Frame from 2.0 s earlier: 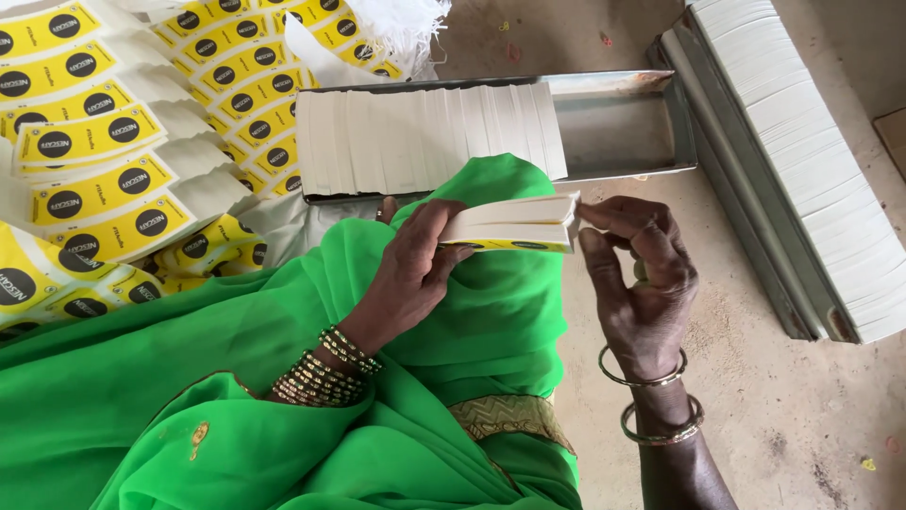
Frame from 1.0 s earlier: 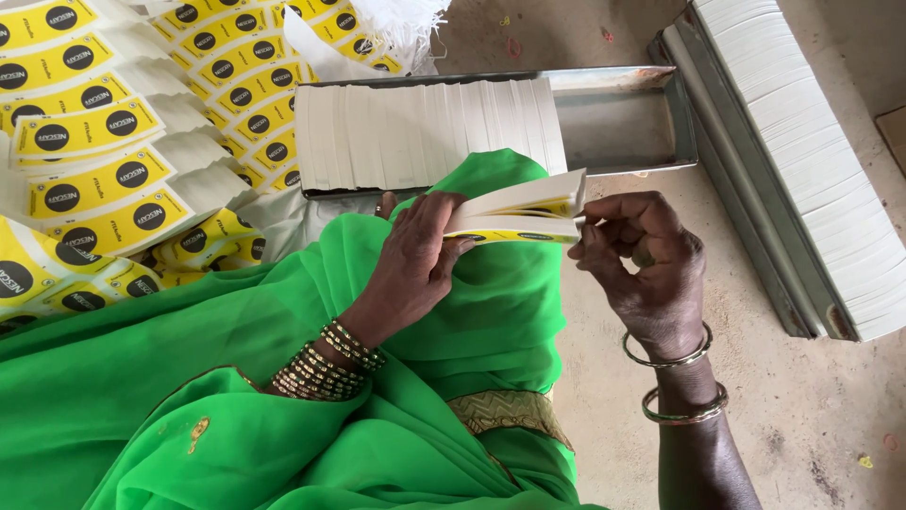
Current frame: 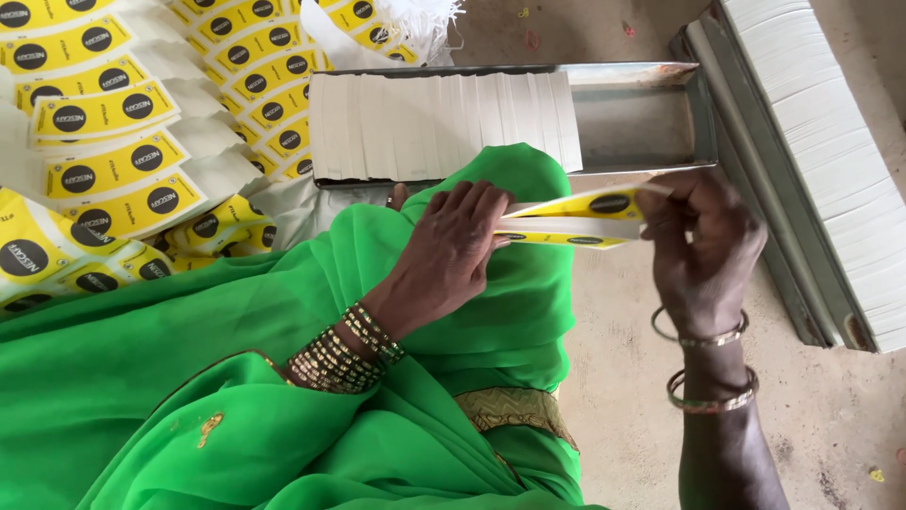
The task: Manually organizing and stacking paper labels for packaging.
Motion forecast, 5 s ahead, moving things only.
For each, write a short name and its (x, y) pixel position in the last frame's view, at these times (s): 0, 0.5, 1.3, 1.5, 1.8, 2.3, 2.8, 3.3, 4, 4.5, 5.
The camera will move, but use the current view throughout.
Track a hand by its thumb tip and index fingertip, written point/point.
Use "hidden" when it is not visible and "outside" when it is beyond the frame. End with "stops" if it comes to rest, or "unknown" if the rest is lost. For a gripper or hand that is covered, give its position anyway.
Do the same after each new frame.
stack of yellow Nescafe labels: (555, 231) (547, 211) (535, 214) (534, 213) (555, 205) (536, 206) (531, 205) (525, 233) (560, 234) (547, 219) (698, 124)
single yellow Nescafe label: (583, 203) (518, 279) (602, 275) stops
left hand: (498, 239)/(504, 208) (498, 227)/(491, 196) (490, 228)/(488, 191) (493, 232)/(496, 195) (498, 229)/(494, 188) (499, 223)/(479, 174) (502, 241)/(483, 176) (480, 243)/(484, 189) (550, 257)/(570, 197) (521, 232)/(542, 187) (519, 233)/(514, 165)
right hand: (648, 189)/(654, 194) (604, 264)/(607, 257) (628, 227)/(682, 150) (548, 243)/(562, 158) (575, 231)/(622, 165) (576, 236)/(597, 182) (547, 253)/(612, 180) (550, 254)/(572, 214) (555, 259)/(570, 214) (553, 250)/(584, 195) (689, 148)/(719, 143)

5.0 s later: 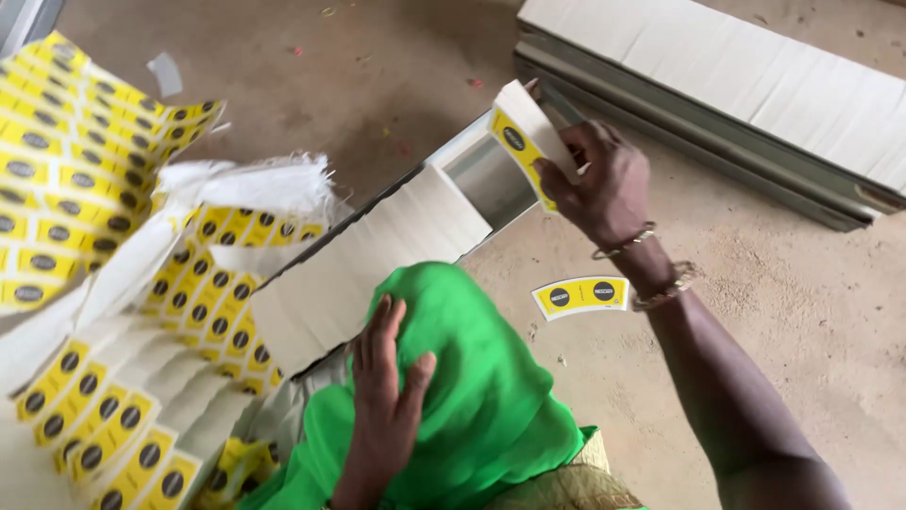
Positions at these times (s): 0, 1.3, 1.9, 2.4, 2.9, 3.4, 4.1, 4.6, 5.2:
single yellow Nescafe label: (582, 295) (577, 289) (512, 180) (272, 377) (232, 296) (274, 290) (288, 309) stops
left hand: (424, 356)/(389, 302) (439, 354)/(398, 305) (408, 362)/(381, 328) (256, 391)/(274, 382) (233, 325)/(227, 327) (276, 304)/(272, 309) (281, 302)/(287, 303) (273, 298)/(286, 288) (274, 294)/(284, 296)
right hand: (540, 167)/(562, 146) (593, 309)/(600, 270) (527, 238)/(540, 242) (309, 423)/(300, 422) (321, 418)/(320, 415) (317, 424)/(322, 417) (324, 432)/(330, 422) stops

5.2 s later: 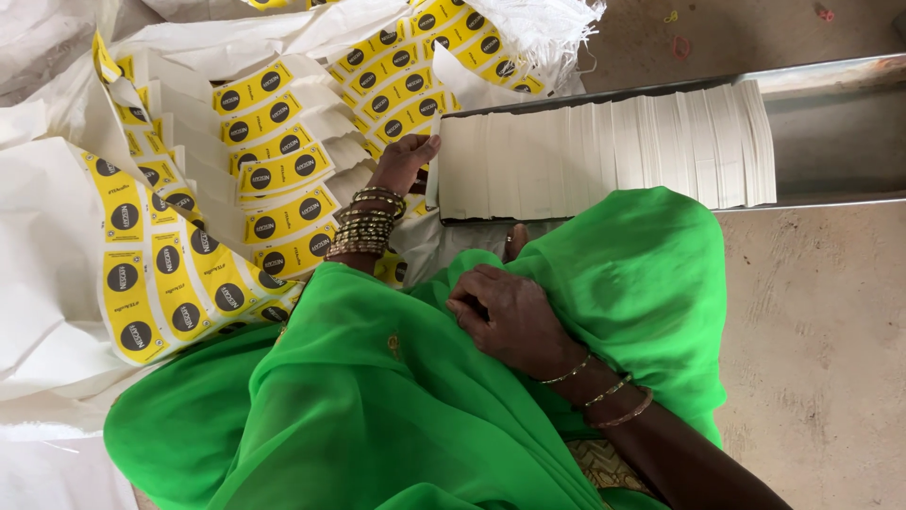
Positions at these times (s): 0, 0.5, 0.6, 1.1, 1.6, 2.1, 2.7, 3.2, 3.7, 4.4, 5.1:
stack of yellow Nescafe labels: (251, 92) (251, 92) (251, 92) (251, 92) (251, 92) (251, 92) (251, 92) (251, 92) (246, 97) (251, 110) (234, 115)
left hand: (435, 139)/(438, 145) (442, 194)/(439, 196) (443, 201)/(437, 198) (438, 175)/(434, 177) (440, 180)/(431, 183) (329, 285)/(310, 276) (212, 317)/(200, 320) (168, 205)/(107, 175) (168, 199)/(101, 174) (166, 198)/(103, 175) (132, 176)/(73, 168)
right hand: (452, 307)/(462, 302) (449, 313)/(461, 307) (449, 313)/(460, 307) (448, 315)/(460, 309) (442, 324)/(453, 317) (428, 328)/(437, 319) (278, 257)/(262, 230) (204, 126)/(189, 113) (218, 95)/(221, 95) (197, 113)/(218, 100) (195, 125)/(204, 112)

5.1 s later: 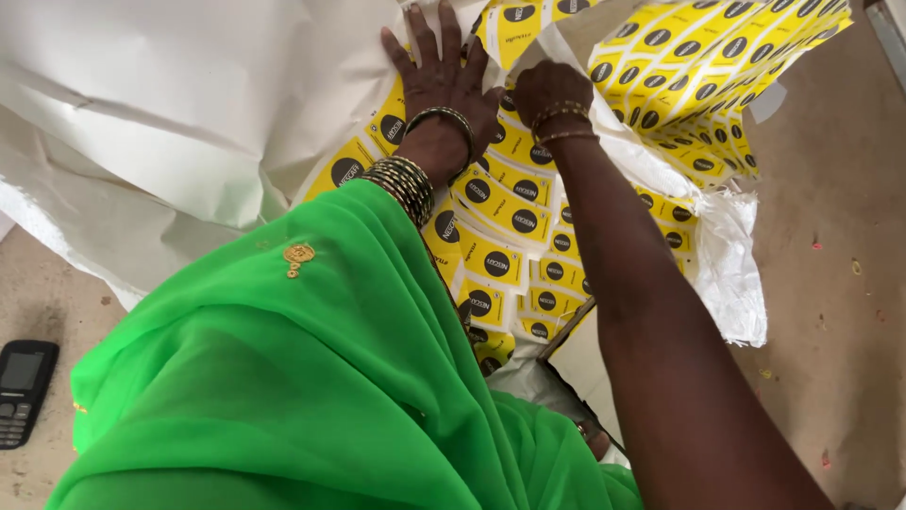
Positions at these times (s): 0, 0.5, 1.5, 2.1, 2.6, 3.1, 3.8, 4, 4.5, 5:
stack of yellow Nescafe labels: (527, 108) (505, 50) (540, 104) (534, 112) outside (591, 393) (613, 460) (567, 370) (563, 380) (566, 385)
left hand: (499, 95)/(474, 30) (470, 57)/(458, 26) (489, 64)/(463, 10) (486, 65)/(460, 9) (495, 64)/(469, 4) (564, 352)/(567, 342) outside/(614, 416) (548, 350)/(553, 325) (545, 320)/(553, 326) (595, 425)/(592, 318)
right hand: (519, 91)/(531, 91) (499, 31)/(516, 37) (518, 129)/(523, 104) (516, 142)/(523, 117) (876, 323)/outside (610, 425)/(619, 372) (580, 492)/(672, 451) (612, 396)/(645, 359) (627, 403)/(599, 366) (616, 389)/(665, 339)

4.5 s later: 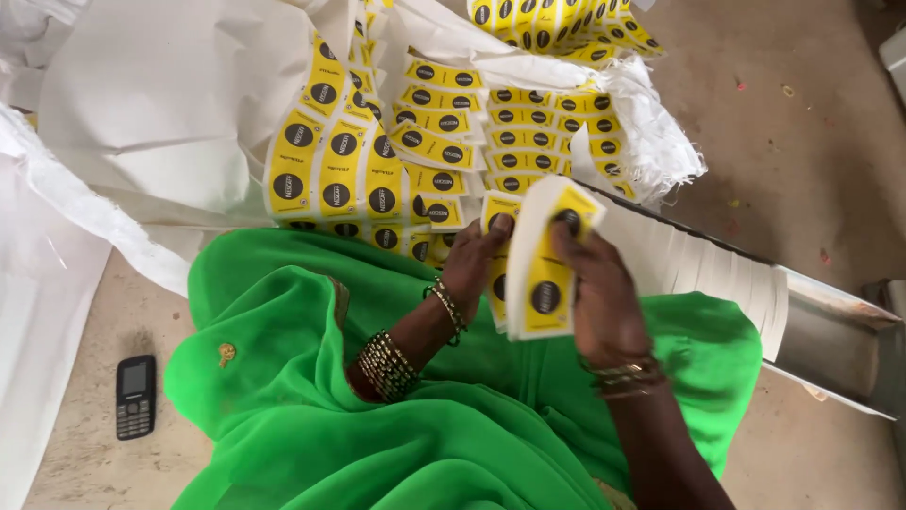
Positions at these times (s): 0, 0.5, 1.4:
stack of yellow Nescafe labels: (538, 259) (544, 261) (753, 368)
left hand: (504, 218)/(518, 225) (556, 263)/(537, 201) (724, 380)/(732, 297)
right hand: (563, 230)/(542, 221) (564, 235)/(595, 192) (773, 414)/(832, 376)

